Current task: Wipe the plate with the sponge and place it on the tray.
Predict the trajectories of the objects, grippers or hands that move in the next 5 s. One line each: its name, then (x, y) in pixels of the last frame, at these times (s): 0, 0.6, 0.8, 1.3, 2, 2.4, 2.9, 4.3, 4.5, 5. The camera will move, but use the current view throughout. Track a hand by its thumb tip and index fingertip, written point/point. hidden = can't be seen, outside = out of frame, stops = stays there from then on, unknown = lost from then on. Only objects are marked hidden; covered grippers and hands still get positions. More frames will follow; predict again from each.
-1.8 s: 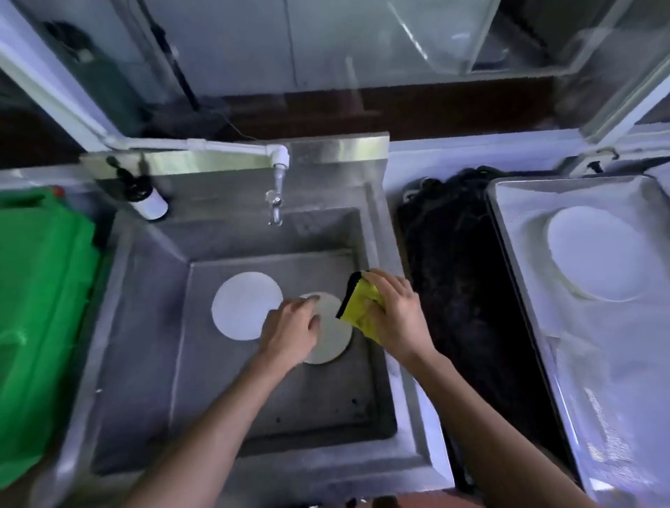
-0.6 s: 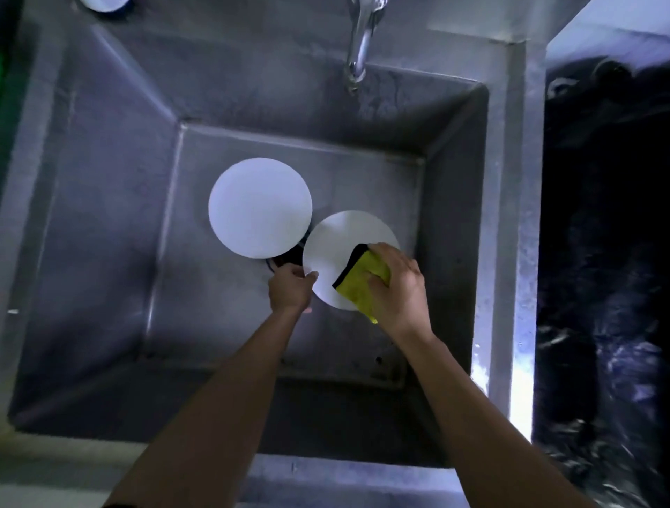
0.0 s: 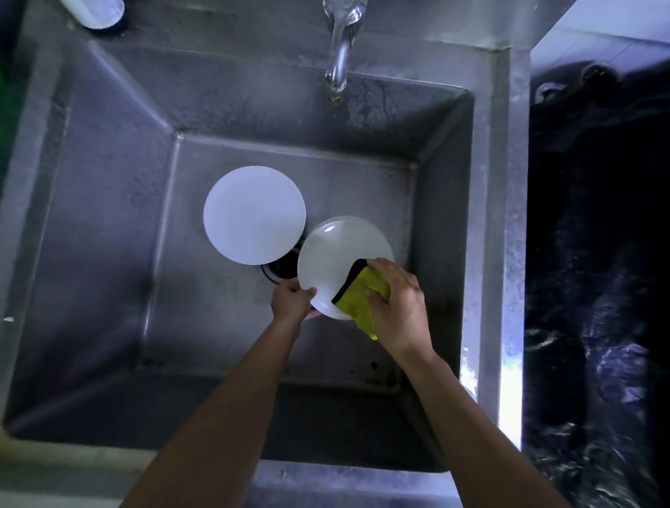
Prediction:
yellow cleaning cloth with black trim: (362, 295) (366, 311) (373, 319) (371, 286) (399, 248) (341, 204) (385, 120) (419, 286) (430, 262) (260, 281)
round white plate: (344, 268) (329, 278) (326, 286) (331, 288) (379, 273) (394, 313) (344, 266) (333, 263) (362, 308) (410, 382)
left hand: (314, 293)/(312, 287) (305, 302)/(307, 278) (301, 308)/(310, 285) (281, 324)/(297, 277) (287, 346)/(317, 271) (292, 367)/(298, 344) (231, 381)/(245, 311) (255, 363)/(253, 284) (275, 387)/(284, 336) (295, 434)/outside
right hand: (377, 299)/(372, 263) (381, 315)/(376, 275) (393, 324)/(387, 279) (395, 296)/(392, 228) (364, 278)/(372, 187) (291, 234)/(315, 106) (349, 117)/outside (398, 305)/(414, 212) (401, 283)/(409, 184) (198, 346)/(201, 153)

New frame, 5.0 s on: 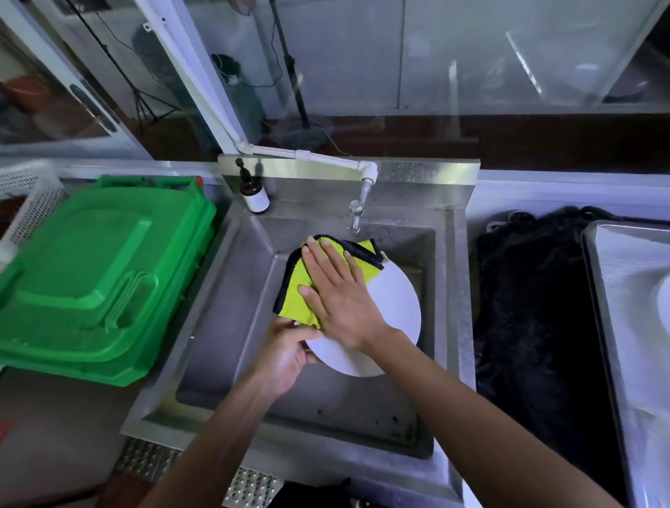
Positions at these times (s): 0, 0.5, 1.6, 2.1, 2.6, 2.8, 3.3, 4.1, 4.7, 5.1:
yellow cleaning cloth with black trim: (319, 278) (344, 259) (324, 294) (345, 292) (358, 285) (371, 278) (387, 275) (393, 292) (378, 292) (369, 306)
round white plate: (361, 314) (330, 298) (291, 264) (305, 279) (317, 298) (328, 282) (347, 270) (339, 275) (348, 278) (346, 281)
left hand: (325, 336)/(305, 342) (303, 324)/(306, 300) (265, 289)/(270, 273) (265, 284)/(280, 275) (290, 286)/(298, 282) (306, 275)/(316, 266) (309, 245)/(335, 279) (327, 283)/(330, 266) (338, 289)/(343, 279) (332, 294)/(341, 284)
right hand: (306, 285)/(309, 249) (337, 258)/(348, 229) (320, 291)/(361, 275) (346, 288)/(366, 269) (358, 283)/(365, 257) (370, 280)/(378, 253) (394, 283)/(395, 258) (394, 292)/(408, 259) (370, 289)/(379, 264) (357, 310)/(369, 281)

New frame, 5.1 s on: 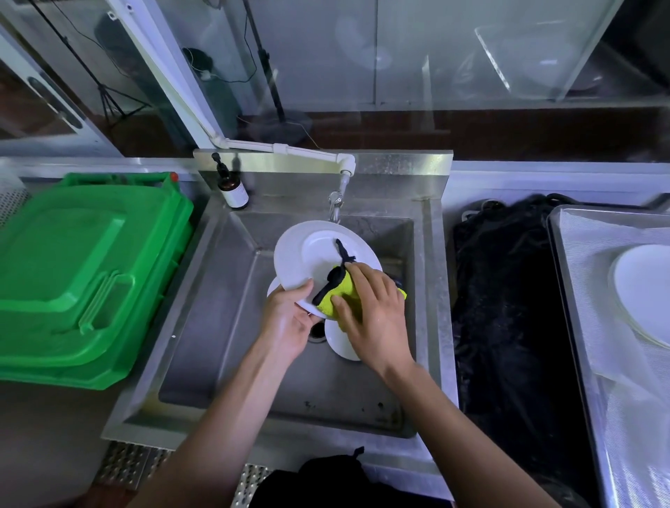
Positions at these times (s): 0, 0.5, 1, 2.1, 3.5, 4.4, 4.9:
yellow cleaning cloth with black trim: (351, 292) (351, 279) (367, 264) (329, 262) (347, 278) (317, 261) (385, 302)
round white plate: (328, 269) (322, 260) (329, 275) (346, 297) (311, 256) (278, 277) (333, 258)
left hand: (315, 283)/(323, 273) (313, 284)/(317, 264) (313, 303)/(318, 283) (328, 319)/(338, 309) (298, 283)/(307, 263) (287, 294)/(299, 284) (329, 275)/(320, 279)
right hand: (339, 297)/(350, 268) (358, 272)/(372, 249) (373, 257)/(389, 241) (311, 261)/(316, 236) (355, 271)/(372, 247) (315, 259)/(321, 232) (393, 302)/(396, 271)

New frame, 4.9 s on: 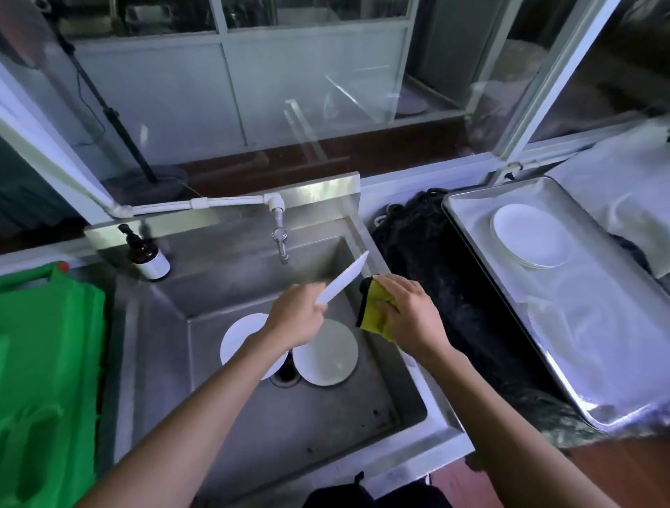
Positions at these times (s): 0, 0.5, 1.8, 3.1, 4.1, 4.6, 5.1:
yellow cleaning cloth with black trim: (377, 307) (518, 306) (592, 297) (536, 272) (327, 342) (324, 348) (330, 351)
round white plate: (341, 280) (452, 247) (532, 238) stops
left hand: (317, 303)/(314, 309) (431, 268)/(462, 256) (513, 267)/(543, 246) (481, 278)/(477, 266) (286, 369)/(292, 369) (299, 372)/(300, 377) (304, 371)/(302, 376)
right hand: (384, 304)/(375, 277) (523, 304)/(517, 275) (598, 300)/(591, 280) (547, 279)/(534, 250) (334, 342)/(322, 322) (328, 345)/(321, 328) (335, 348)/(328, 331)

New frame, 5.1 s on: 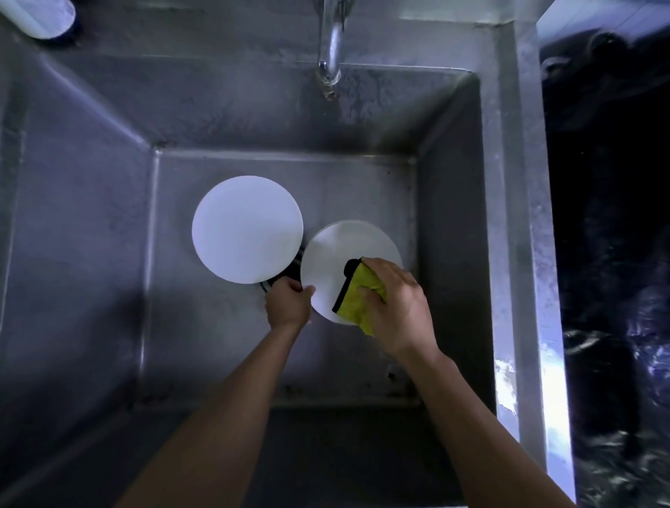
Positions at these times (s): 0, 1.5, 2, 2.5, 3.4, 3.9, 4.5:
yellow cleaning cloth with black trim: (359, 294) (401, 345) (390, 329) (421, 370) (375, 175) (403, 289) (437, 294)
round white plate: (351, 272) (329, 305) (360, 324) (383, 361) (364, 354) (298, 238) (285, 253)
left hand: (310, 288)/(306, 294) (293, 342)/(303, 308) (260, 405)/(299, 324) (253, 478)/(309, 387) outside/(237, 403) (155, 427)/(171, 340) (137, 439)/(156, 361)
right hand: (369, 293)/(366, 260) (416, 350)/(416, 293) (376, 338)/(382, 268) (378, 405)/(392, 278) (311, 181)/outside (365, 313)/(417, 168) (400, 306)/(439, 176)

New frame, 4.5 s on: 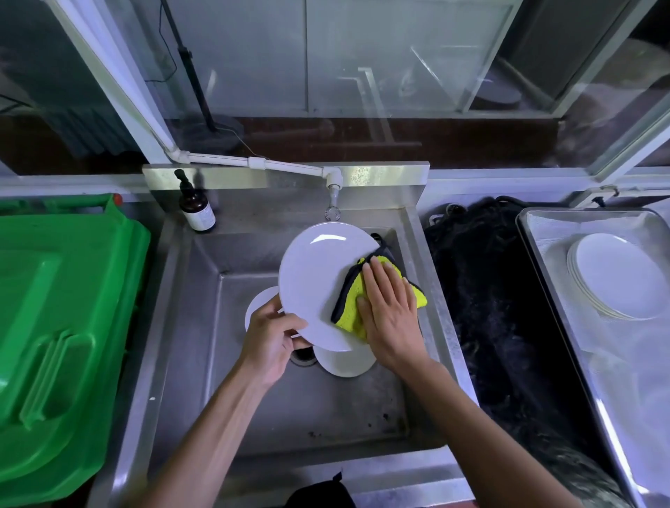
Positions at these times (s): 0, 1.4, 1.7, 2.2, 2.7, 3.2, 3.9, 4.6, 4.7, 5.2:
yellow cleaning cloth with black trim: (373, 294) (365, 285) (350, 307) (353, 304) (371, 286) (372, 292) (392, 288) (372, 327) (374, 325) (343, 305)
round white plate: (334, 286) (339, 290) (331, 278) (325, 273) (324, 265) (323, 298) (347, 287) (319, 290) (310, 288) (316, 293)
left hand: (306, 327)/(308, 310) (314, 333)/(316, 314) (310, 329)/(311, 304) (307, 323)/(306, 299) (289, 307)/(296, 283) (275, 305)/(291, 295) (287, 297)/(304, 313) (308, 295)/(311, 287) (303, 296)/(304, 284) (305, 306)/(312, 294)
right hand: (363, 297)/(368, 266) (359, 280)/(372, 251) (336, 304)/(355, 274) (349, 303)/(386, 278) (370, 279)/(381, 264) (371, 287)/(378, 263) (395, 293)/(404, 268) (388, 338)/(373, 301) (380, 332)/(373, 294) (346, 305)/(352, 274)

